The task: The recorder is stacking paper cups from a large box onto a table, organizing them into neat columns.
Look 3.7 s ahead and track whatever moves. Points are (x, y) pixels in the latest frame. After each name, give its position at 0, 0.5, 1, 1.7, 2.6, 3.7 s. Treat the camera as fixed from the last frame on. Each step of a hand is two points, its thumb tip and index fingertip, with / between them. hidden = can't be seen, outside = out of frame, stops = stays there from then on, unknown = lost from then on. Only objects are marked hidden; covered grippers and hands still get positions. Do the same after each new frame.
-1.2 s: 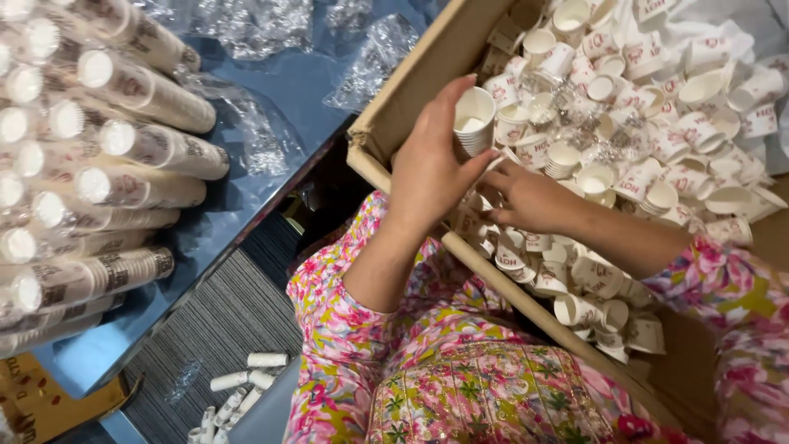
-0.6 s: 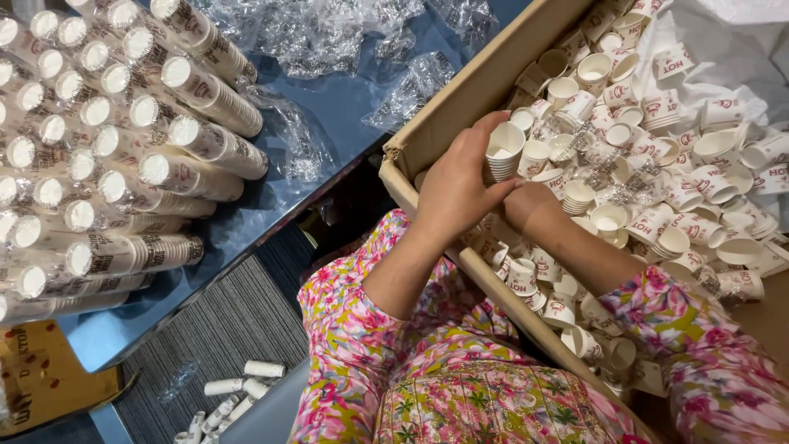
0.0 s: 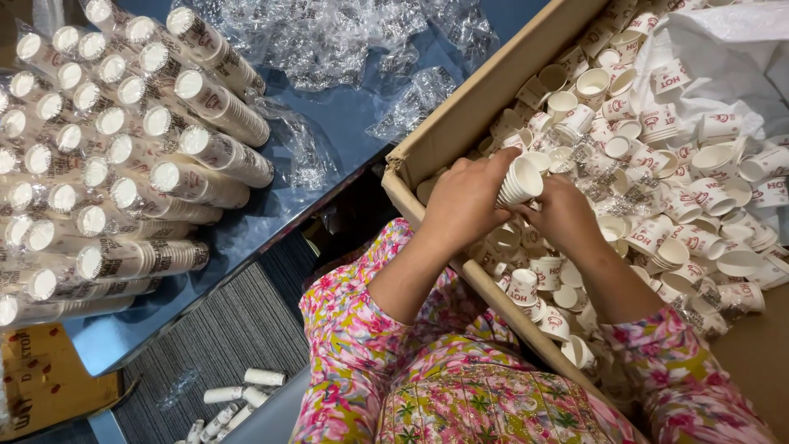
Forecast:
white printed paper cup: hidden (536, 179) (513, 166) hidden hidden hidden
left hand: (507, 216)/(516, 150) (505, 221)/(515, 160) (509, 204)/(501, 134) (495, 200)/(509, 144) (507, 200)/(508, 150) (496, 209)/(506, 157)
right hand: (518, 208)/(518, 192) (554, 194)/(558, 192) (495, 219)/(492, 209) (540, 208)/(527, 197) (500, 225)/(499, 205) (575, 181)/(585, 164)

